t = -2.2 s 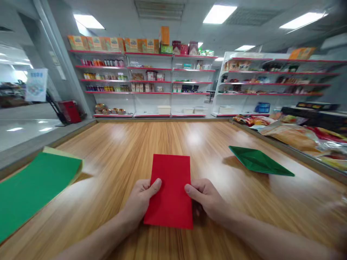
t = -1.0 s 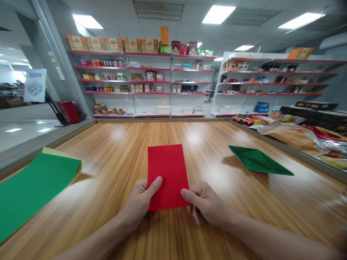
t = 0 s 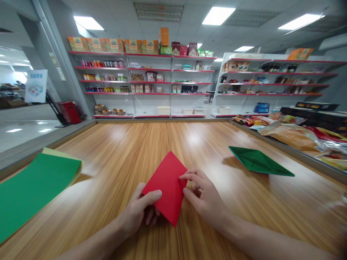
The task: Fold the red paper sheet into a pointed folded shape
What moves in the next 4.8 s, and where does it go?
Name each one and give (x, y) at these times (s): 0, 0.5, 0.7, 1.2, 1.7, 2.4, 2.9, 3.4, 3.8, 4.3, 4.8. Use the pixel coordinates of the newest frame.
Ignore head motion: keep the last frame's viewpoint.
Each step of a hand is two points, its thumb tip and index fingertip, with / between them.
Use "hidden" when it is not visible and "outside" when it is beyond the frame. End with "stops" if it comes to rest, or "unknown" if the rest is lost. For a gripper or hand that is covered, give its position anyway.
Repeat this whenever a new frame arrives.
red paper sheet: (167, 186) (164, 171) (172, 166) (162, 188) (163, 189) (167, 194) (167, 195) (167, 194) (166, 194) (168, 194) (169, 197)
left hand: (161, 190)/(157, 206) (144, 173)/(142, 183) (153, 181)/(149, 195) (160, 193)/(170, 185) (167, 207)/(174, 189) (171, 213)/(177, 195) (171, 213)/(178, 194) (170, 214)/(177, 194) (171, 214)/(178, 196) (172, 220)/(180, 197) (172, 228)/(180, 204)
right hand: (185, 188)/(180, 179) (185, 197)/(177, 191) (182, 202)/(173, 183) (179, 226)/(167, 221) (182, 229)/(168, 231) (180, 246)/(180, 246) (180, 242)/(178, 247) (180, 240)/(176, 246) (180, 244)/(171, 243) (183, 231)/(176, 234) (184, 222)/(180, 229)

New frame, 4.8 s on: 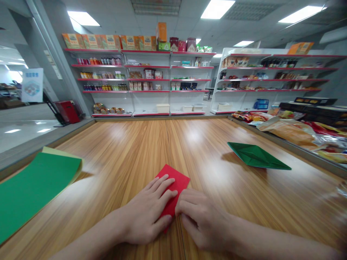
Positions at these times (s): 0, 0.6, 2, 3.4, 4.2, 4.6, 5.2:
red paper sheet: (169, 192) (169, 192) (168, 190) (163, 205) (167, 204) (169, 214) (176, 197)
left hand: (172, 221)/(179, 199) (175, 218)/(180, 198) (173, 229)/(181, 191) (174, 204)/(175, 178) (159, 171)/(167, 176) (159, 170)/(164, 180) (161, 175)/(162, 169)
right hand: (184, 215)/(180, 222) (186, 222)/(182, 224) outside/(146, 227) (179, 195)/(175, 175) (182, 191)/(175, 197) (184, 199)/(174, 207) (187, 177)/(179, 179)

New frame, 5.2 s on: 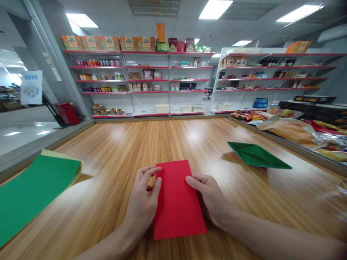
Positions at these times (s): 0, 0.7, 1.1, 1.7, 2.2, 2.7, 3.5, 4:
red paper sheet: (177, 198) (180, 195) (173, 209) (173, 210) (170, 192) (162, 176) (170, 180) (174, 192)
left hand: (161, 176)/(162, 170) (180, 222)/(182, 174) (180, 237)/(188, 205) (173, 243)/(180, 241) (168, 185)/(185, 196) (161, 172)/(175, 179) (168, 178)/(165, 175) (166, 179)/(169, 175)
right hand: (187, 178)/(179, 180) (192, 183)/(186, 189) (191, 185)/(186, 195) (189, 186)/(193, 204) (185, 188)/(172, 187) (181, 205)/(186, 218) (183, 186)/(185, 202) (182, 188)/(190, 208)

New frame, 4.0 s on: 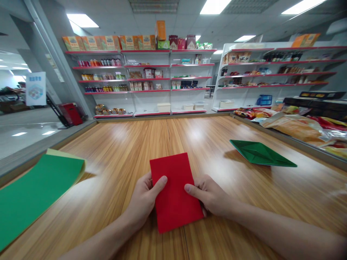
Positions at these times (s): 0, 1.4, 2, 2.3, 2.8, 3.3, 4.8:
red paper sheet: (175, 191) (181, 231) (187, 229) (193, 234) (192, 243) (190, 240) (179, 230)
left hand: (167, 178)/(171, 173) (181, 198)/(176, 218) (177, 199)/(175, 218) (186, 222)/(176, 236) (188, 210)/(175, 231) (186, 208)/(171, 225) (173, 186)/(161, 205)
right hand: (183, 186)/(191, 207) (181, 207)/(197, 213) (184, 188)/(196, 206) (182, 201)/(201, 210) (178, 228)/(203, 224) (179, 224)/(204, 224) (188, 217)/(210, 227)

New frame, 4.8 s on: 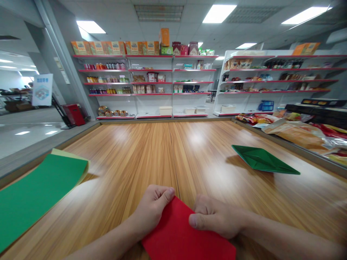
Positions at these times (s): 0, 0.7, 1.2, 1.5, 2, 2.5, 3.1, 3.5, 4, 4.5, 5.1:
red paper sheet: (182, 235) (181, 235) (176, 232) (181, 202) (173, 197) (171, 195) (173, 202) (175, 206) (175, 216) (174, 221) (174, 226)
left hand: (176, 189)/(164, 209) (175, 187)/(177, 206) (170, 181)/(162, 203) (152, 167)/(173, 177) (169, 178)/(174, 180) (167, 176)/(172, 178) (171, 180)/(176, 183) (173, 184)/(178, 185) (168, 176)/(175, 187) (165, 173)/(171, 192) (167, 176)/(165, 195)
right hand: (192, 222)/(213, 234) (197, 228)/(218, 229) (201, 230)/(225, 252) (199, 183)/(207, 224) (188, 218)/(204, 251) (187, 225)/(205, 254) (188, 219)/(209, 247) (187, 204)/(205, 237) (187, 193)/(196, 218) (193, 185)/(198, 216) (196, 189)/(199, 218)

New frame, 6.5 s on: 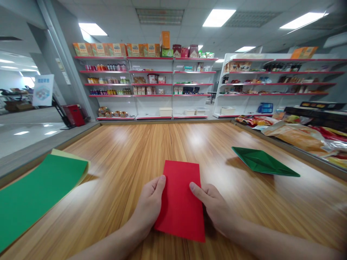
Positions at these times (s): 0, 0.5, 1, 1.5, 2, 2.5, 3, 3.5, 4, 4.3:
red paper sheet: (181, 198) (176, 198) (176, 195) (178, 197) (181, 211) (178, 211) (174, 213) (173, 217) (189, 202) (182, 212)
left hand: (169, 175)/(175, 186) (163, 172)/(168, 190) (163, 173)/(167, 187) (165, 176)/(171, 180) (172, 182)/(175, 172) (189, 212)/(186, 178) (168, 175)/(172, 179) (163, 175)/(163, 187) (178, 192)/(175, 172) (181, 194)/(186, 189)
right hand: (190, 184)/(188, 205) (189, 198)/(181, 201) (193, 183)/(192, 193) (194, 183)/(195, 193) (192, 196)/(191, 205) (190, 200)/(187, 206) (194, 202)/(180, 202) (193, 208)/(183, 219) (198, 179)/(187, 178) (188, 201)/(181, 185)

